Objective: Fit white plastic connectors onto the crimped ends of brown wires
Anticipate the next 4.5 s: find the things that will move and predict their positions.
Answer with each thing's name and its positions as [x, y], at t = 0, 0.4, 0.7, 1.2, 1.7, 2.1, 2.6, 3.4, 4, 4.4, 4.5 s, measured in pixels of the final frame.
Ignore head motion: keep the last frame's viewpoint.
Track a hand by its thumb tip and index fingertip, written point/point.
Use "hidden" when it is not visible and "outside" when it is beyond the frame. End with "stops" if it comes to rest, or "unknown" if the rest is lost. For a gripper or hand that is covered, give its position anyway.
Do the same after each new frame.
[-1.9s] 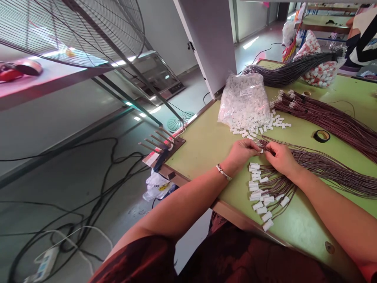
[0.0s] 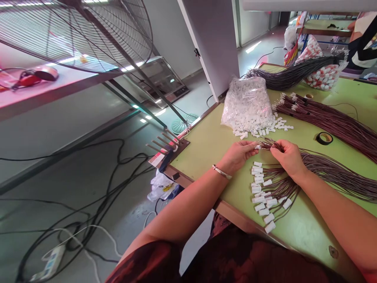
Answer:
white plastic connector: [258, 147] [260, 148] [260, 147] [262, 147] [257, 146] [259, 148] [264, 151] [266, 152] [259, 164] stops
left hand: [259, 143]/[257, 147] [261, 147]/[259, 147] [263, 150]/[259, 145] [262, 144]/[261, 146] [256, 143]/[256, 144] [261, 145]/[259, 149] [267, 153]/[264, 153] [268, 154]/[265, 155] [247, 140]/[247, 135] [239, 140]/[242, 138] [240, 140]/[241, 139]

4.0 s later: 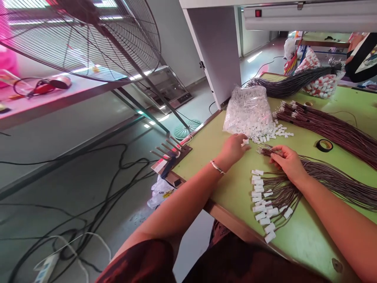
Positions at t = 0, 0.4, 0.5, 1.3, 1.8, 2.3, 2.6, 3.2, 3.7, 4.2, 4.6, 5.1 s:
white plastic connector: [245, 141] [241, 142] [241, 143] [263, 153] [265, 154] [266, 157] [267, 157] [267, 161] [260, 169] stops
white plastic connector: hidden hidden hidden hidden hidden hidden hidden hidden [247, 142] [257, 152] stops
left hand: [248, 146]/[248, 141] [240, 146]/[243, 145] [242, 147]/[243, 145] [266, 147]/[261, 152] [266, 155]/[265, 153] [269, 158]/[267, 156] [269, 158]/[265, 157] [271, 164]/[268, 163] [245, 145]/[250, 141] [260, 147]/[258, 149] [260, 148]/[259, 147] [264, 150]/[261, 149]
right hand: [270, 154]/[271, 153] [271, 156]/[274, 159] [271, 156]/[274, 159] [273, 159]/[276, 162] [274, 158]/[277, 161] [272, 160]/[272, 161] [272, 159]/[274, 162] [271, 158]/[273, 161] [271, 155]/[274, 157] [272, 155]/[275, 160] stops

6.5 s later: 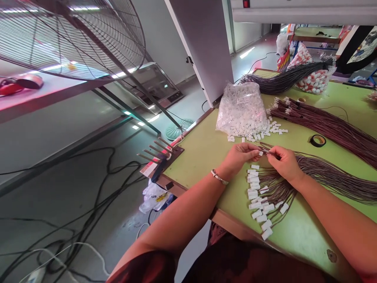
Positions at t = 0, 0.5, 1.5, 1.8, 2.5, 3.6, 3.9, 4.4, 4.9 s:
white plastic connector: [260, 153] [262, 157] [262, 160] [255, 165] [254, 165] [254, 165] [254, 165] hidden hidden
white plastic connector: hidden hidden hidden hidden [253, 148] [256, 153] [261, 155] stops
left hand: [261, 152]/[259, 152] [267, 157]/[262, 157] [264, 160]/[261, 160] [252, 173]/[253, 170] [250, 148]/[252, 147] [260, 155]/[261, 151] [265, 155]/[261, 154] stops

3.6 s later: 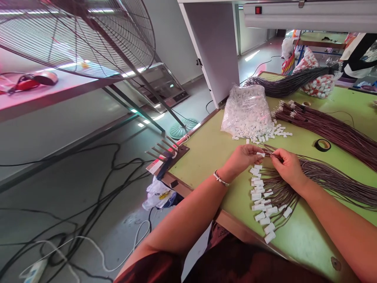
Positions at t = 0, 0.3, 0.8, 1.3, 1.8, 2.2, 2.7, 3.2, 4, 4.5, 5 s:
white plastic connector: [260, 155] [266, 157] [264, 157] [267, 157] [266, 158] [267, 157] [266, 158] [268, 159] [258, 171] stops
left hand: [264, 158]/[265, 153] [269, 157]/[265, 157] [270, 159]/[266, 156] [270, 159]/[266, 157] [272, 160]/[266, 158] [271, 158]/[266, 157] [272, 160]/[267, 158] [272, 160]/[267, 157] [255, 165]/[256, 165] [238, 140]/[236, 137] [238, 145]/[241, 141]
right hand: [273, 157]/[273, 161] [271, 158]/[271, 160] [272, 161]/[271, 162] [271, 160]/[271, 163] [272, 161]/[272, 166] [273, 160]/[272, 165] [273, 161]/[273, 164] [273, 160]/[275, 165] [271, 154]/[271, 154] stops

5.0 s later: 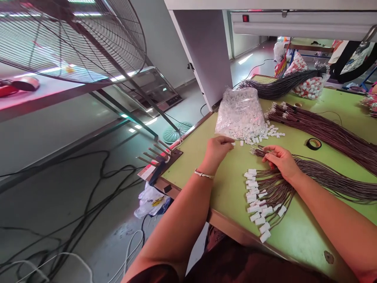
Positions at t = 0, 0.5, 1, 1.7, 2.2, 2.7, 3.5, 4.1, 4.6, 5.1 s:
white plastic connector: [233, 143] [253, 151] [253, 152] [254, 153] [256, 154] [258, 154] [256, 157] stops
left hand: [232, 146]/[235, 143] [255, 152]/[254, 150] [254, 150]/[255, 151] [254, 153]/[253, 151] [258, 156]/[253, 155] [261, 158]/[254, 155] [258, 162]/[253, 159] [261, 161]/[256, 163] [257, 160]/[252, 157] [258, 161]/[255, 159]
right hand: [265, 155]/[263, 152] [265, 154]/[266, 159] [266, 154]/[268, 160] [265, 156]/[268, 162] [265, 155]/[268, 159] [265, 156]/[266, 159] [264, 159]/[263, 159] [263, 159]/[262, 160] [265, 158]/[260, 158] [265, 159]/[264, 162]

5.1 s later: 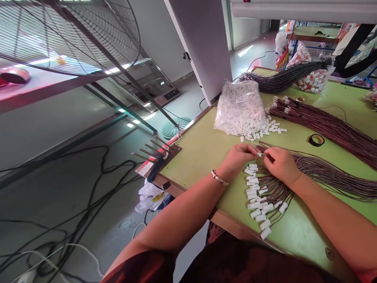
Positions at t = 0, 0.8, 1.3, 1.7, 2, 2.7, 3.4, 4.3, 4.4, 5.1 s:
white plastic connector: hidden hidden hidden hidden hidden [242, 139] [259, 151] [262, 155] stops
left hand: [259, 158]/[255, 155] [263, 148]/[261, 148] [262, 155]/[262, 155] [264, 153]/[261, 154] [263, 151]/[259, 156] [246, 141]/[242, 137] [261, 147]/[259, 150] [264, 157]/[259, 157] [264, 156]/[258, 157] [266, 159]/[259, 160]

